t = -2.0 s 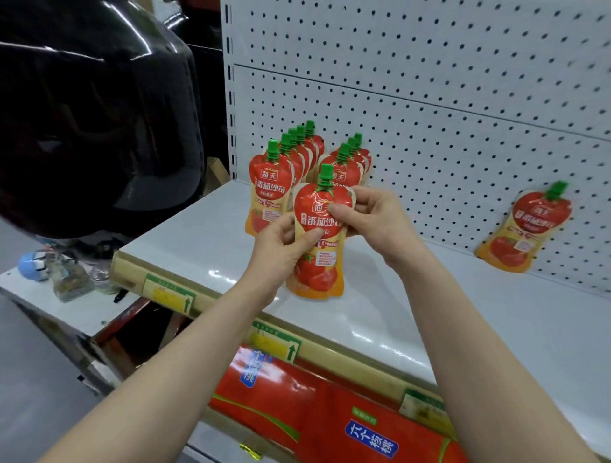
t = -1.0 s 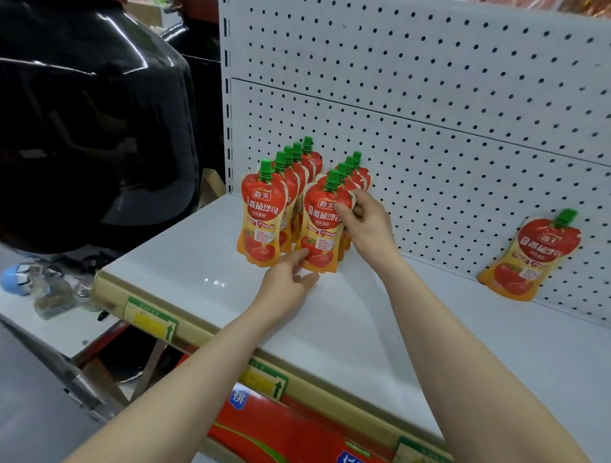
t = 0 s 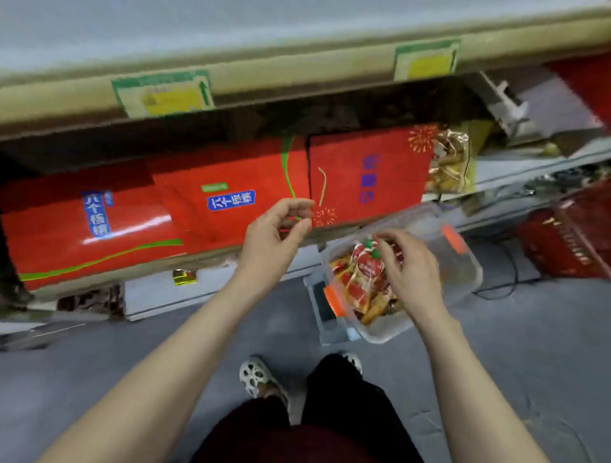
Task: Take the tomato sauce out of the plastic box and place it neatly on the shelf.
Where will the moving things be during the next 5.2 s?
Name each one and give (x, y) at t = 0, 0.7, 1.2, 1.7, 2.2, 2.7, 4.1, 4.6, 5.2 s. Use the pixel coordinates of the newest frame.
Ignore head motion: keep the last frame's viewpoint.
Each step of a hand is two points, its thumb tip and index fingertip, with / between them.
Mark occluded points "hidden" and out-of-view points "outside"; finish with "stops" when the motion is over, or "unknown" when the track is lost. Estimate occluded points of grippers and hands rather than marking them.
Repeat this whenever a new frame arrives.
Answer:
red tomato sauce pouch with green cap: hidden (416, 263) (403, 266) (424, 265) (428, 248) (313, 160) outside outside outside
red tomato sauce pouch with green cap: hidden (384, 277) (379, 275) (393, 271) (385, 268) (153, 225) outside outside outside
left hand: (307, 223)/(315, 206) (376, 291)/(362, 266) (375, 287)/(356, 267) (385, 275)/(372, 266) (365, 267)/(359, 256) (201, 199)/(198, 176) outside outside outside
right hand: (381, 244)/(379, 238) (415, 268)/(420, 259) (391, 269)/(405, 265) (417, 262)/(423, 257) (428, 233)/(426, 229) (301, 142)/(304, 139) outside outside outside

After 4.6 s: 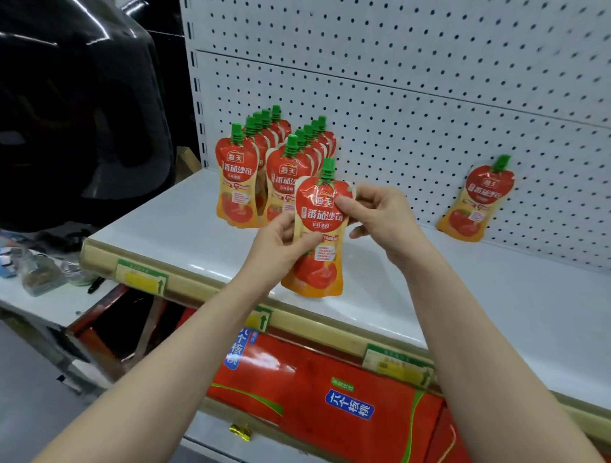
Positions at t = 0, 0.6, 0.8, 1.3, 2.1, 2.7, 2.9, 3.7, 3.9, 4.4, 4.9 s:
red tomato sauce pouch with green cap: (319, 234) (353, 193) (348, 187) (345, 185) (365, 158) stops
left hand: (319, 234)/(316, 217) (357, 214)/(352, 193) (354, 206)/(347, 182) (352, 206)/(342, 182) (427, 351)/(445, 338) outside outside outside outside outside outside/(423, 451)
right hand: (338, 198)/(336, 202) (384, 163)/(378, 172) (378, 155)/(372, 160) (375, 154)/(372, 152) (513, 384)/(505, 365) outside outside outside outside outside outside

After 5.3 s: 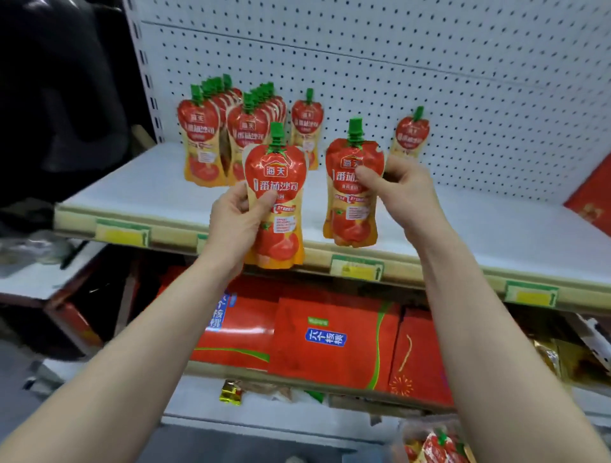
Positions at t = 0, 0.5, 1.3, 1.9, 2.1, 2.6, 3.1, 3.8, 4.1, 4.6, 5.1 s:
red tomato sauce pouch with green cap: (352, 189) (319, 138) (302, 123) (312, 111) stops
red tomato sauce pouch with green cap: (275, 202) (282, 167) (290, 162) (317, 154) (312, 149) (298, 140) (304, 132) stops
red tomato sauce pouch with green cap: hidden hidden hidden hidden hidden hidden hidden (428, 451) (428, 451) (436, 456) outside
left hand: (274, 191)/(276, 184) (281, 154)/(279, 145) (289, 151)/(287, 145) (307, 171)/(297, 155) (310, 175)/(301, 156) (306, 172)/(288, 149) (300, 166)/(296, 150) (408, 391)/(417, 374) outside/(451, 446) outside/(425, 432) outside/(424, 444)
right hand: (357, 170)/(356, 171) (319, 129)/(323, 129) (313, 109)/(322, 105) (330, 122)/(327, 125) (323, 120)/(322, 123) (308, 113)/(306, 117) (333, 134)/(329, 130) (474, 438)/(467, 425) outside outside outside

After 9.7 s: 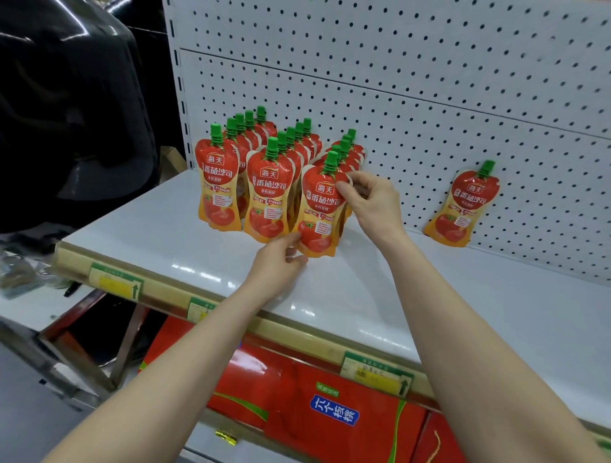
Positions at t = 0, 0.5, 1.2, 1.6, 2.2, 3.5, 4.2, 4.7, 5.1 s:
red tomato sauce pouch with green cap: hidden hidden outside outside outside outside outside outside (322, 294)
red tomato sauce pouch with green cap: hidden hidden outside outside hidden outside outside outside (454, 308)
left hand: (305, 253)/(301, 229) (345, 352)/(356, 332) outside outside outside outside outside outside (327, 318)/(321, 291)
right hand: (338, 182)/(337, 186) (441, 370)/(434, 350) outside outside outside outside outside outside (476, 304)/(472, 296)

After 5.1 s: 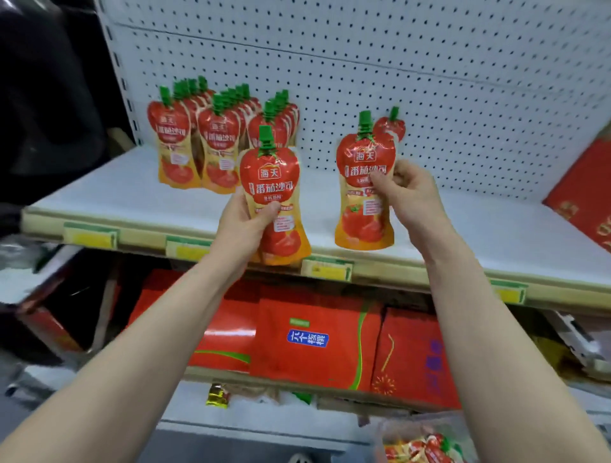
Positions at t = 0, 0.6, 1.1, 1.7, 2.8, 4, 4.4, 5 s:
red tomato sauce pouch with green cap: (274, 202) (284, 163) (288, 162) (312, 165) (317, 134) (319, 135) hidden hidden
red tomato sauce pouch with green cap: (365, 188) (326, 140) (317, 136) (331, 108) (331, 108) hidden hidden hidden
left hand: (277, 205)/(270, 190) (286, 162)/(281, 150) (289, 163)/(284, 150) (313, 166)/(307, 154) (318, 178)/(304, 159) (349, 228)/(360, 213) (391, 405)/(406, 394) outside/(422, 450)
right hand: (373, 174)/(369, 168) (334, 130)/(333, 132) (326, 127)/(325, 130) (320, 138)/(315, 141) (323, 115)/(323, 120) (425, 234)/(419, 231) outside outside

